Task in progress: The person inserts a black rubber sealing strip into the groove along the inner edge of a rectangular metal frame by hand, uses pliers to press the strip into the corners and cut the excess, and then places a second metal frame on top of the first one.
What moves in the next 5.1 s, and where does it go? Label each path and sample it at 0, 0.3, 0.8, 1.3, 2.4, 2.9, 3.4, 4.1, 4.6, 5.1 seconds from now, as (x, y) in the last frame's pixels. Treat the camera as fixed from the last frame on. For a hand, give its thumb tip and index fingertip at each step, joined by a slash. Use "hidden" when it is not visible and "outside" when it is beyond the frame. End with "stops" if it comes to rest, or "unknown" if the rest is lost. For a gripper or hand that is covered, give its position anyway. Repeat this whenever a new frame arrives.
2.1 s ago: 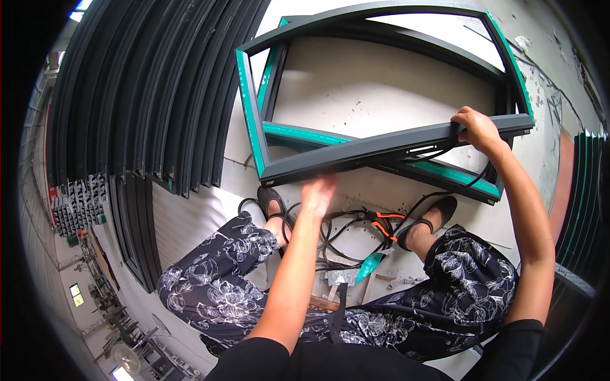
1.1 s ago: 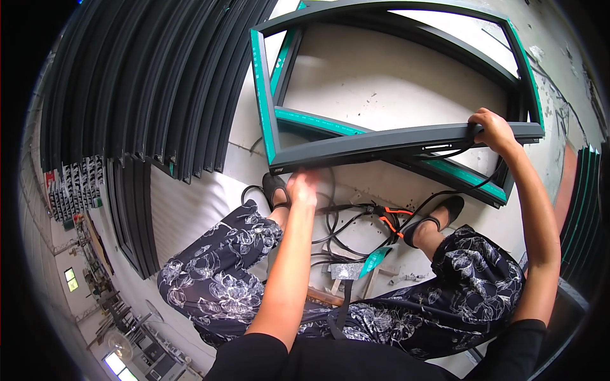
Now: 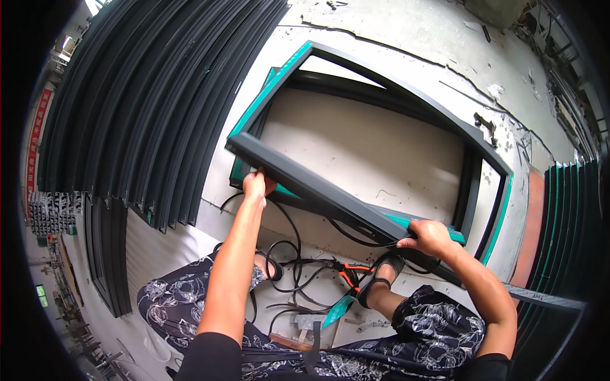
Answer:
dark metal frame with green tape: (376, 152) (392, 150) (393, 154) (390, 156) (398, 157) (396, 159) (405, 154) (407, 157) stops
black rubber sealing strip: (367, 242) (383, 222) (387, 239) (389, 243) (398, 242) (395, 242) (408, 250) (403, 249) (401, 250) (397, 247)
left hand: (262, 166)/(268, 171) (295, 143)/(302, 144) (305, 144)/(313, 145) (304, 145)/(308, 146) (321, 166)/(326, 165) (324, 159)/(327, 161) (329, 140)/(331, 142) (335, 153)/(337, 153) (343, 166)/(346, 166) (348, 175)/(349, 177)
right hand: (400, 246)/(417, 235) (391, 225)/(410, 220) (408, 266)/(408, 259) (407, 264)/(403, 268) (417, 263)/(419, 252) (411, 263)/(412, 249) (422, 266)/(424, 251) (417, 271)/(420, 255) (415, 270)/(417, 256) (411, 269)/(414, 258)

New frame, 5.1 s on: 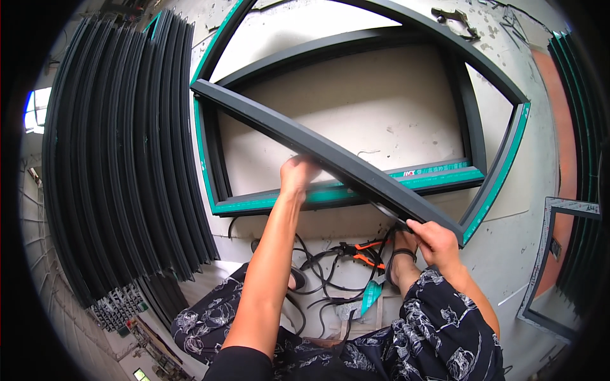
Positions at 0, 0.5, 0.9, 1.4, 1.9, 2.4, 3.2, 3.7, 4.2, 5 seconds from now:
dark metal frame with green tape: (362, 105) (360, 107) (362, 106) (362, 107) (366, 106) (356, 111) (338, 145) (345, 136) (354, 136) (351, 139)
black rubber sealing strip: (393, 216) (393, 218) (391, 217) (397, 219) (402, 218) (422, 256) (393, 298) (419, 291) (420, 302) (411, 308)
left hand: (310, 158)/(314, 158) (324, 165)/(327, 165) (333, 169)/(330, 170) (328, 172)/(330, 172) (330, 172)/(331, 171) (325, 208)/(315, 204) (312, 207)/(316, 205) (310, 194)/(318, 197) (314, 190)/(322, 194) (317, 206)/(323, 208)
right hand: (416, 238)/(413, 225) (414, 237)/(412, 224) (412, 235)/(409, 224) (415, 235)/(413, 221) (418, 236)/(417, 220) (434, 217)/(431, 190) (387, 274)/(391, 255) (438, 322)/(443, 305) (440, 316)/(440, 311) (428, 320)/(430, 314)

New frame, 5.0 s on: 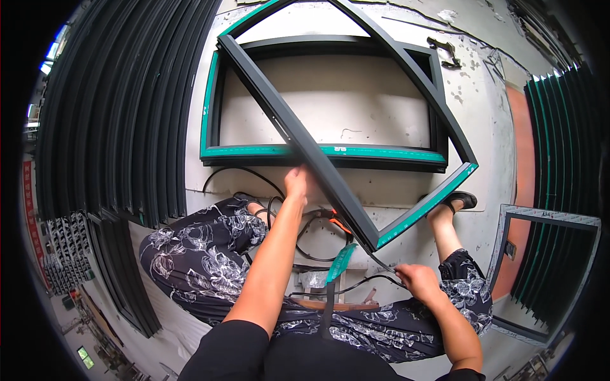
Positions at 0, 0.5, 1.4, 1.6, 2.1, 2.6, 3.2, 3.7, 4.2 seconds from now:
dark metal frame with green tape: (345, 114) (349, 112) (349, 115) (349, 113) (348, 116) (344, 117) (350, 115) (345, 105) (347, 97)
black rubber sealing strip: (381, 264) (379, 259) (375, 260) (377, 259) (377, 259) (378, 259) (380, 258) (352, 242) (330, 231)
left hand: (304, 164)/(308, 168) (316, 178)/(320, 178) (333, 200)/(334, 199) (338, 206)/(338, 205) (350, 221)/(350, 218) (312, 171)/(313, 171) (354, 222)/(356, 220) (321, 197)/(325, 201) (310, 193)/(313, 196)
right hand: (399, 275)/(399, 271) (395, 273)/(396, 269) (391, 272)/(394, 271) (390, 271)/(393, 270) (390, 272)/(394, 270) (391, 272)/(393, 268) (390, 272)/(396, 265) (363, 261)/(362, 249) (337, 248)/(338, 240)

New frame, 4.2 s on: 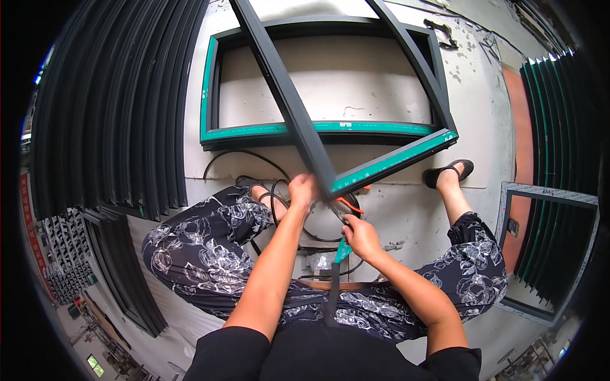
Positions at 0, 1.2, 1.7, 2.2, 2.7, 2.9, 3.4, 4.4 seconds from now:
dark metal frame with green tape: (348, 76) (350, 81) (350, 83) (351, 92) stops
black rubber sealing strip: (336, 211) (338, 215) (332, 222) (323, 227) (327, 227) (329, 227) (324, 216) (321, 218)
orange-handled pliers: (351, 200) (351, 200) (351, 200) (358, 195) (361, 207) (358, 210) (331, 212) (331, 211)
left hand: (313, 174)/(316, 177) (317, 183)/(321, 188) (320, 192)/(324, 193) (310, 204)/(316, 210) (315, 206)/(320, 211) (316, 205)/(321, 211) (312, 205)/(313, 210) (314, 206)/(311, 209)
right hand: (345, 229)/(346, 220) (343, 229)/(344, 219) (331, 230)/(333, 225) (346, 198)/(349, 196) (371, 213)/(374, 209) (369, 222)/(367, 216) (341, 221)/(338, 216) (331, 220)/(339, 217)

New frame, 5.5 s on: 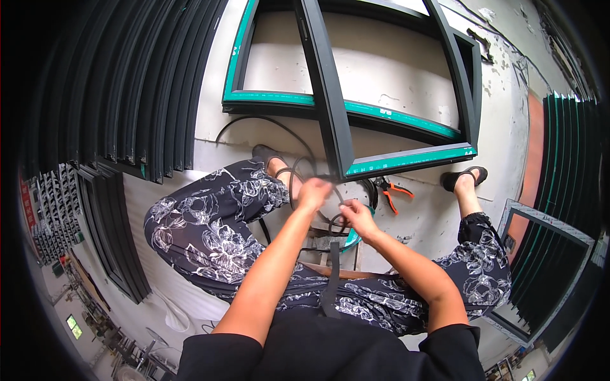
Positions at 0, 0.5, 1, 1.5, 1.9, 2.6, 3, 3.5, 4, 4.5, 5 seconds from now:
dark metal frame with green tape: (391, 78) (388, 81) (388, 80) (364, 69) (359, 69) (357, 69) (356, 68) stops
black rubber sealing strip: (339, 198) (348, 189) (350, 181) (410, 175) (438, 166) (428, 200) (426, 186) (432, 174) (431, 168) stops
left hand: (330, 184)/(328, 187) (327, 177)/(327, 177) (335, 185)/(335, 182) (286, 149)/(287, 150) (282, 146)/(282, 143) (280, 151)/(280, 144) (273, 146)/(278, 143) (279, 149)/(280, 143) (282, 152)/(282, 146) (289, 152)/(288, 146) (301, 154)/(300, 150)
right hand: (341, 207)/(340, 207) (355, 192)/(355, 192) (357, 186)/(360, 182) (441, 186)/(442, 174) (482, 177)/(484, 176) (468, 201)/(465, 198) (466, 187)/(466, 184) (470, 178)/(463, 178) (458, 171)/(455, 171) (454, 172)/(454, 170) (449, 170)/(453, 172)

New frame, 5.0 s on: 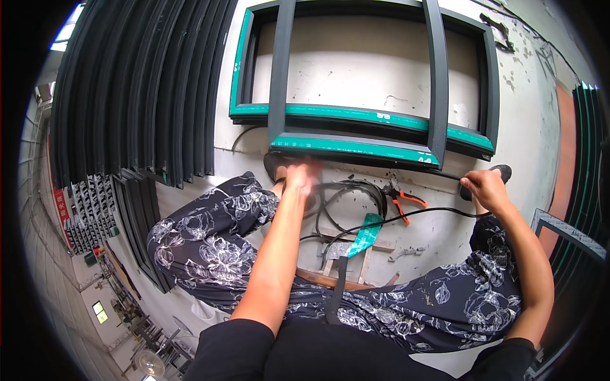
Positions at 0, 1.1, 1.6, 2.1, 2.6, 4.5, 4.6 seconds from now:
left hand: (309, 161)/(308, 157) (348, 163)/(347, 158) (364, 163)/(360, 156) (386, 168)/(384, 162) (368, 166)/(364, 160) (399, 170)/(402, 166) (400, 170)/(402, 166)

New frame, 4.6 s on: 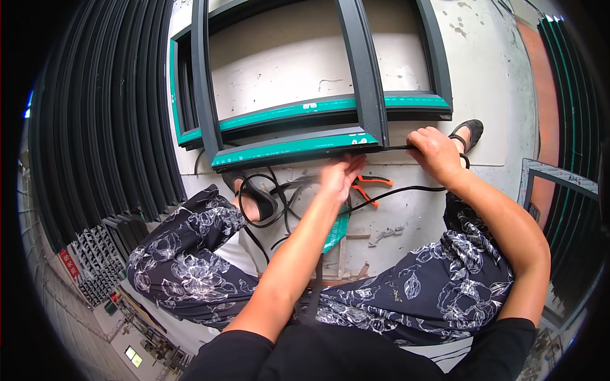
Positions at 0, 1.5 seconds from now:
dark metal frame with green tape: (286, 65) (282, 48)
black rubber sealing strip: (396, 148) (396, 207)
left hand: (349, 155)/(352, 150) (205, 147)/(228, 144)
right hand: (412, 151)/(416, 145) (296, 188)/(298, 176)

